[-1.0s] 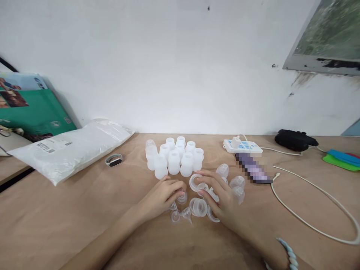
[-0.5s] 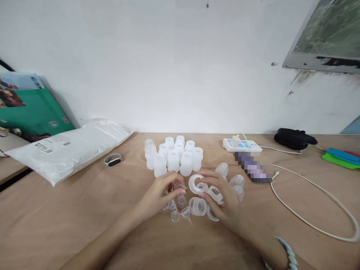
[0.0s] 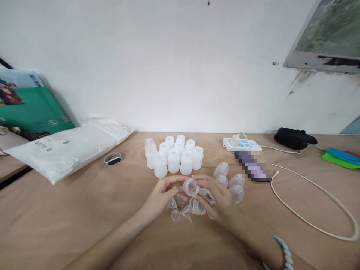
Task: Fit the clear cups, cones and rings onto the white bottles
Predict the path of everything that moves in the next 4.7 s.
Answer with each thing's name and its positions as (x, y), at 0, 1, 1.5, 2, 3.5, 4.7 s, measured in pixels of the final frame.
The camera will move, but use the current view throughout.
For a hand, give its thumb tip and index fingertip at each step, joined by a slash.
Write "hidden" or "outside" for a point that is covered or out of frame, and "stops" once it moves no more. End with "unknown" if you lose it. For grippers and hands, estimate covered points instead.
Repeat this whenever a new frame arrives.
clear cone-shaped nipple: (190, 187) (194, 191) (191, 197) (194, 220) (202, 192) (201, 188)
translucent screw ring: (191, 187) (193, 192) (190, 197) (191, 220) (194, 191) (194, 186)
white bottle: (160, 166) (160, 166) (160, 166) (160, 166) (160, 165) (179, 191)
left hand: (191, 188)/(192, 184) (194, 196)/(196, 184) (197, 209)/(196, 192) (194, 245)/(188, 218) (166, 165)/(158, 148) (181, 195)/(191, 178)
right hand: (196, 195)/(192, 184) (196, 189)/(199, 195) (194, 194)/(199, 201) (195, 210)/(205, 216) (195, 199)/(194, 184) (199, 193)/(192, 181)

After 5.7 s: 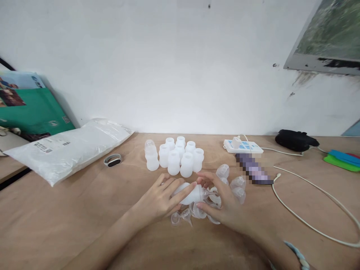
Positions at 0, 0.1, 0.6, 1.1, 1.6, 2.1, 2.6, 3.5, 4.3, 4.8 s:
clear cone-shaped nipple: (206, 194) (207, 194) (206, 194) (207, 195) (207, 194) (211, 200) (210, 197) (207, 194) (200, 179) (206, 188)
translucent screw ring: (199, 193) (199, 193) (200, 194) (201, 195) (201, 193) (203, 199) (202, 196) (199, 194) (192, 180) (198, 188)
white bottle: (183, 194) (184, 195) (185, 196) (185, 197) (184, 193) (187, 198) (187, 195) (183, 193) (177, 185) (182, 192)
clear domed cup: (223, 171) (223, 171) (223, 171) (223, 171) (223, 171) (223, 171) (223, 171) (223, 171) (212, 178) (209, 188)
left hand: (184, 198)/(198, 185) (183, 198)/(197, 185) (185, 201)/(193, 182) (187, 200)/(191, 183) (186, 199)/(193, 182) (181, 195)/(188, 185) (183, 196)/(188, 184) (180, 193)/(186, 180) (182, 189)/(181, 176) (189, 198)/(187, 181)
right hand: (197, 202)/(197, 177) (198, 198)/(197, 179) (199, 197)/(197, 179) (199, 196)/(199, 178) (196, 201)/(195, 186) (196, 202)/(202, 202) (201, 189)/(203, 203) unknown

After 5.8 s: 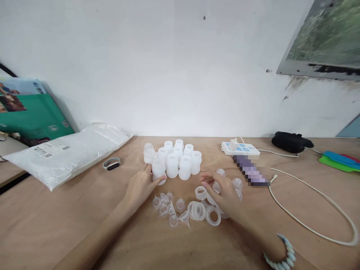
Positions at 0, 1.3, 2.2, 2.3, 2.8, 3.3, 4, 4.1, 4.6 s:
clear cone-shaped nipple: (180, 204) (183, 192) (189, 192) (190, 193) (192, 195) (192, 200) (192, 199) (194, 200) (200, 197)
translucent screw ring: (201, 193) (195, 186) (190, 192) (191, 193) (190, 196) (189, 201) (185, 200) (186, 201) (193, 196)
left hand: (163, 175)/(155, 174) (179, 186)/(182, 191) (193, 195)/(187, 189) (191, 194)/(183, 185) (197, 207)/(189, 189) (197, 212)/(190, 199) (194, 210)/(186, 199) (195, 209)/(188, 198) (175, 182)/(179, 171)
right hand: (205, 183)/(201, 178) (200, 192)/(195, 183) (194, 200)/(188, 190) (194, 201)/(189, 191) (199, 195)/(194, 199) (198, 198)/(198, 203) (196, 204)/(192, 194) (192, 214)/(188, 190) (192, 206)/(192, 188)

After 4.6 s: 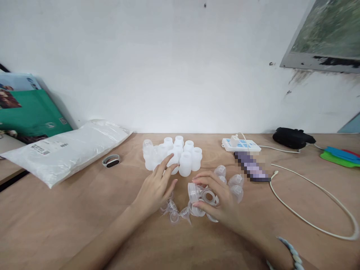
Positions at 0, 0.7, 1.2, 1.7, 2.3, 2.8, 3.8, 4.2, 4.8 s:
clear cone-shaped nipple: (201, 194) (201, 193) (202, 190) (204, 186) (201, 188) (203, 188) (203, 193) (203, 196) (202, 197)
translucent screw ring: (193, 193) (193, 192) (195, 190) (197, 186) (194, 189) (195, 190) (195, 194) stops
white bottle: (173, 162) (169, 171) (171, 179) (177, 184) (180, 192) (181, 194) (178, 199) (174, 210) (173, 209)
left hand: (175, 179)/(179, 168) (170, 175)/(175, 166) (172, 182)/(176, 172) (181, 191)/(184, 172) (191, 208)/(191, 179) (192, 209)/(191, 181) (191, 205)/(189, 182) (189, 197)/(189, 184) (188, 197)/(189, 184)
right hand: (193, 203)/(192, 185) (193, 201)/(193, 184) (194, 200)/(194, 182) (197, 195)/(196, 177) (198, 195)/(191, 181) (195, 199)/(192, 181) (200, 199)/(191, 187) (203, 196)/(190, 191) (201, 199)/(189, 187)

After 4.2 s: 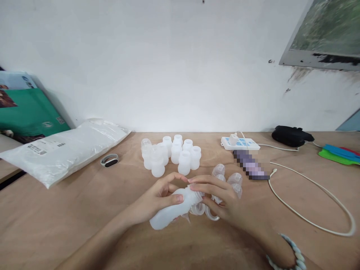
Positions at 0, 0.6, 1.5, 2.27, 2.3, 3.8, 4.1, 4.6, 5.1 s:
white bottle: (172, 209) (171, 208) (180, 199) (180, 198) (180, 199) (183, 203) (182, 202) (182, 201) (182, 199)
left hand: (187, 196)/(188, 183) (187, 196)/(188, 183) (192, 209)/(190, 183) (192, 209)/(191, 183) (191, 208)/(190, 182) (196, 216)/(195, 188) (193, 212)/(193, 186) (194, 213)/(193, 185) (198, 219)/(191, 192)
right hand: (202, 194)/(189, 190) (199, 198)/(187, 186) (196, 205)/(191, 185) (195, 205)/(191, 186) (196, 204)/(191, 185) (197, 194)/(194, 185) (198, 193)/(195, 178) (199, 193)/(194, 177) (195, 205)/(194, 191)

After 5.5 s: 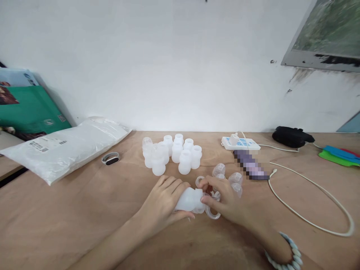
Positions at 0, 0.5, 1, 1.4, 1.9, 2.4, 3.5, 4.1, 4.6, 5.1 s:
clear cone-shaped nipple: (207, 199) (209, 198) (202, 185) (201, 184) (203, 186) (204, 194) (136, 151) (146, 153) stops
translucent screw ring: (199, 199) (199, 198) (192, 185) (192, 185) (194, 187) (194, 194) (138, 157) (147, 159) stops
white bottle: (184, 200) (185, 198) (178, 187) (178, 187) (180, 191) (180, 195) (142, 167) (148, 167) stops
clear domed cup: (220, 178) (220, 178) (218, 176) (220, 172) (207, 186) (206, 194) (136, 149) (145, 150) stops
left hand: (200, 219)/(190, 191) (191, 202)/(189, 187) (188, 193)/(180, 176) (189, 193)/(180, 177) (191, 197)/(183, 180) (196, 203)/(187, 186) (144, 159)/(140, 152) (139, 160)/(139, 152) (177, 188)/(173, 186) (170, 188)/(170, 192)
right hand: (196, 199)/(199, 193) (192, 207)/(201, 198) (215, 177)/(215, 176) (215, 169)/(216, 167) (200, 193)/(200, 180) (196, 200)/(194, 185) (215, 179)/(209, 170) (208, 181)/(204, 173) (198, 188)/(199, 190) (201, 189)/(201, 192)

